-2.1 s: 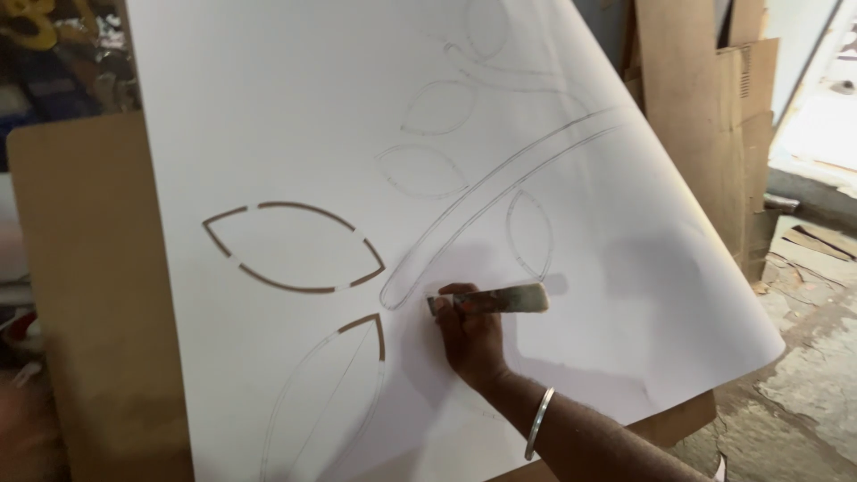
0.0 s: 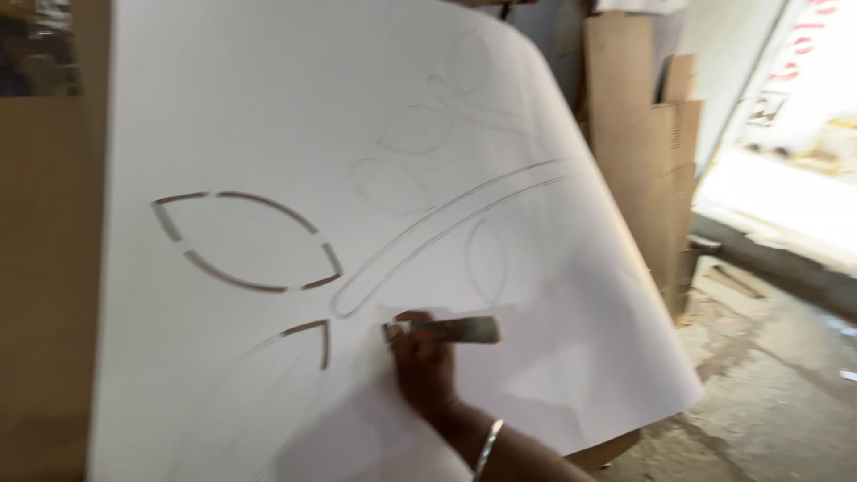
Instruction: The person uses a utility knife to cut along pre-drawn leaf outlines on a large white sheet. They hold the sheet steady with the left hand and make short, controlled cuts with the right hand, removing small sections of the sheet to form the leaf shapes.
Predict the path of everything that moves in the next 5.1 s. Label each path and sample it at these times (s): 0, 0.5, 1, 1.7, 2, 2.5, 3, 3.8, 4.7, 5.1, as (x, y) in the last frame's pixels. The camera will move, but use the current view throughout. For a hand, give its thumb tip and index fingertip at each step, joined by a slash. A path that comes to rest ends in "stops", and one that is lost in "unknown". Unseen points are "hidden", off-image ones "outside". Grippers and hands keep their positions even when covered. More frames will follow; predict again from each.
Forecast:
large white sheet with leaf drawings: (395, 237) (395, 237) (395, 237) (386, 258) (371, 265) stops
flat metal utility knife: (443, 331) (449, 334) (443, 338) (442, 343) (440, 348) (432, 341) (424, 317) (417, 308) (413, 311) (410, 311)
right hand: (394, 331)/(398, 324) (399, 338)/(401, 331) (395, 344)/(399, 335) (396, 349)/(399, 338) (395, 355)/(396, 341) (385, 350)/(388, 341) (379, 330)/(380, 331) (378, 325)/(375, 330) (376, 336)/(375, 338) (373, 340)/(377, 348)

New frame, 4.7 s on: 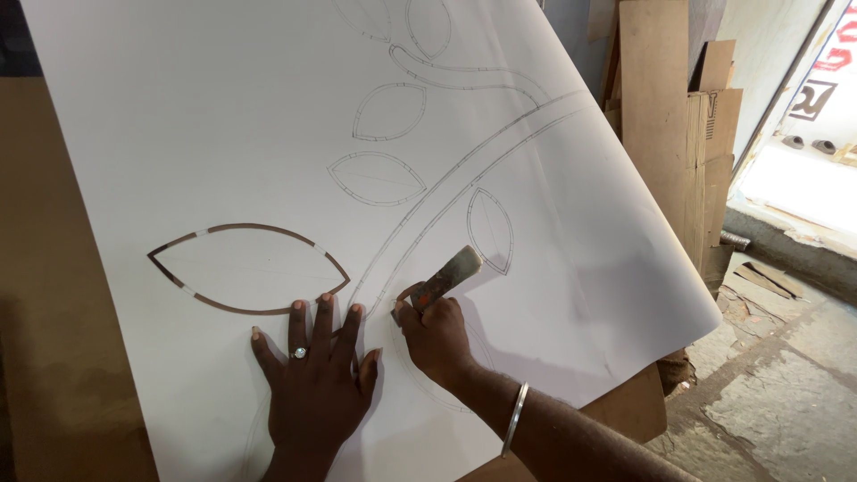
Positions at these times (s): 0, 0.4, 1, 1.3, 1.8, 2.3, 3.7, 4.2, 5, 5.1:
flat metal utility knife: (441, 283) (438, 282) (431, 289) (426, 295) (448, 286) (447, 283) (439, 280) (432, 281) (441, 294) (447, 298)
right hand: (402, 304)/(401, 307) (400, 308)/(403, 316) (397, 323)/(403, 326) (396, 328)/(401, 330) (404, 297)/(404, 299) (405, 292)/(402, 296) (400, 304)/(401, 309) (398, 317)/(404, 320) (401, 326)/(401, 322) (405, 320)/(406, 318)

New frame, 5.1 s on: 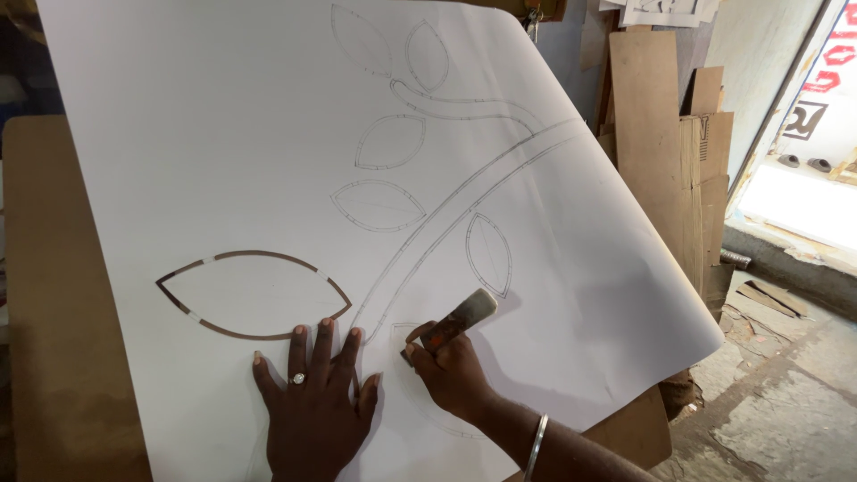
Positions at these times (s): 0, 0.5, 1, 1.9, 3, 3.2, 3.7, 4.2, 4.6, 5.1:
flat metal utility knife: (451, 325) (446, 323) (439, 321) (433, 323) (401, 289) (398, 292) (397, 294) (386, 294) (360, 292) (367, 294)
left hand: (373, 376)/(351, 332) (373, 374)/(351, 330) (374, 373)/(351, 328) (372, 374)/(350, 329) (352, 366)/(323, 306) stops
right hand: (410, 348)/(411, 346) (405, 345)/(409, 340) (403, 343)/(407, 341) (404, 355)/(406, 351) (372, 328)/(377, 327) (369, 328)/(374, 327) (367, 330)/(371, 327) (363, 326)/(369, 328) (357, 328)/(371, 332) (365, 332)/(383, 338)

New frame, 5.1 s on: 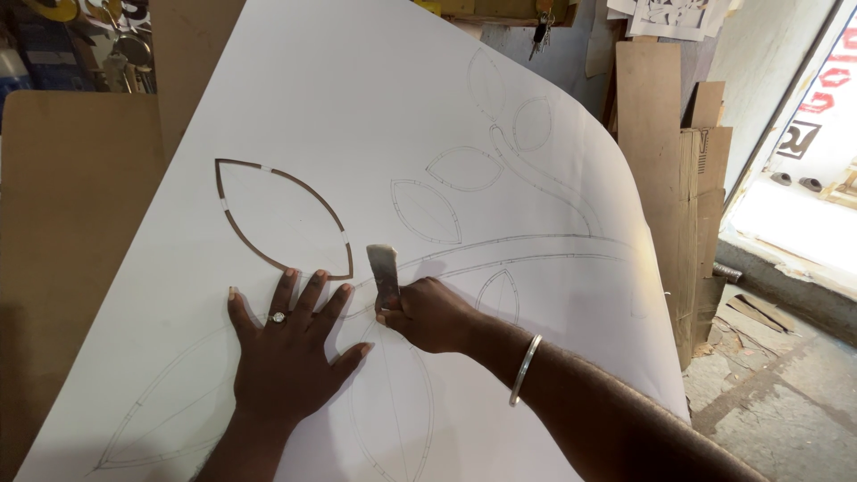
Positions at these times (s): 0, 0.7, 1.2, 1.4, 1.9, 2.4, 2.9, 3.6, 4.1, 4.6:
flat metal utility knife: (386, 281) (397, 288) (398, 292) (418, 272) (398, 269) (371, 276) (379, 273) (395, 282) (403, 285) (400, 287)
right hand: (382, 317)/(397, 325) (393, 326)/(411, 332) (394, 328)/(414, 335) (394, 311)/(399, 317) (375, 306)/(380, 309) (369, 308)/(384, 314) (375, 310)/(389, 316) (388, 318)/(404, 325) (394, 323)/(404, 327) (397, 324)/(408, 329)

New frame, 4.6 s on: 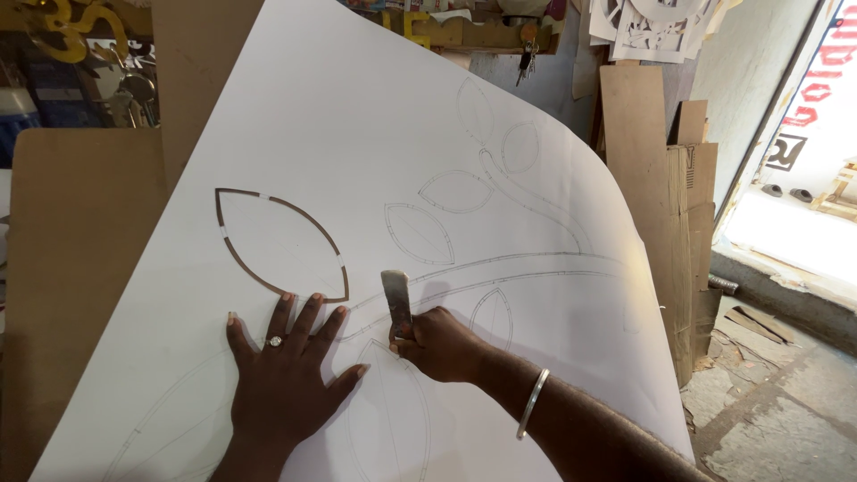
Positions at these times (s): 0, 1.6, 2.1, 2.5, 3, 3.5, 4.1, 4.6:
large white sheet with leaf drawings: (408, 281) (408, 267) (394, 272) stops
flat metal utility knife: (399, 308) hidden (718, 398) (563, 351) (487, 329) (487, 332) (485, 333) (469, 335)
left hand: (359, 368)/(338, 305) (375, 355)/(346, 307) (400, 386)/(399, 343) (399, 385)/(392, 336) stops
right hand: (396, 346)/(407, 351) (748, 431)/(728, 433) (699, 369)/(689, 379) (527, 358)/(522, 358) (444, 331)/(440, 338) (444, 334)/(440, 339) (441, 336)/(439, 342) (428, 338)/(426, 343)

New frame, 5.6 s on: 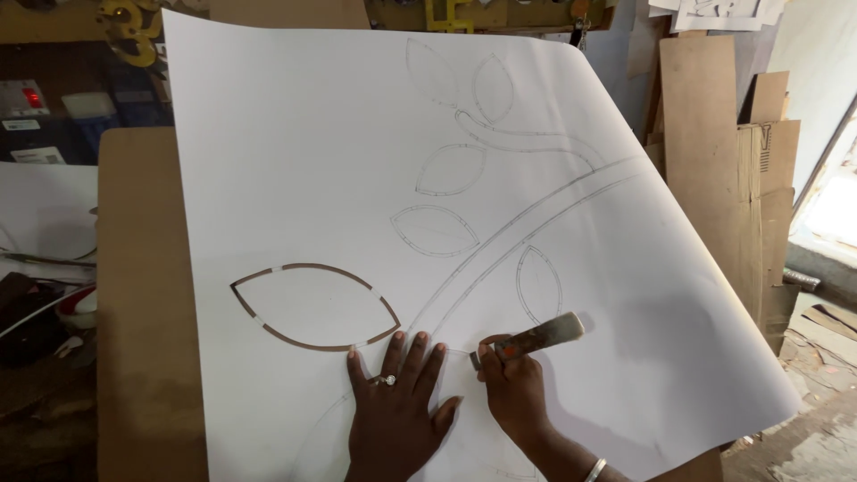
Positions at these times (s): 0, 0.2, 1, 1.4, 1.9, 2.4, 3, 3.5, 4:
large white sheet with leaf drawings: (450, 281) (449, 283) (454, 283) (456, 284) (458, 282) (456, 283) (457, 281) (459, 284) (474, 287)
flat metal utility knife: (529, 341) (528, 345) (525, 351) (531, 349) (543, 374) (543, 375) (543, 376) (546, 379) (537, 390)
left hand: (454, 397)/(436, 346) (453, 398)/(435, 346) (456, 373)/(451, 346) (462, 367)/(453, 347) (471, 360)/(464, 358) (469, 352)/(463, 353) (447, 373)/(443, 359) (434, 403)/(444, 382) (422, 370)/(422, 316)
right hand: (482, 347)/(481, 350) (481, 349)/(479, 351) (483, 356)/(479, 355) (486, 353)/(482, 355) (493, 365)/(493, 356) (494, 368)/(494, 358) (495, 369)/(494, 358) (496, 371)/(496, 361) (487, 393)/(483, 385)

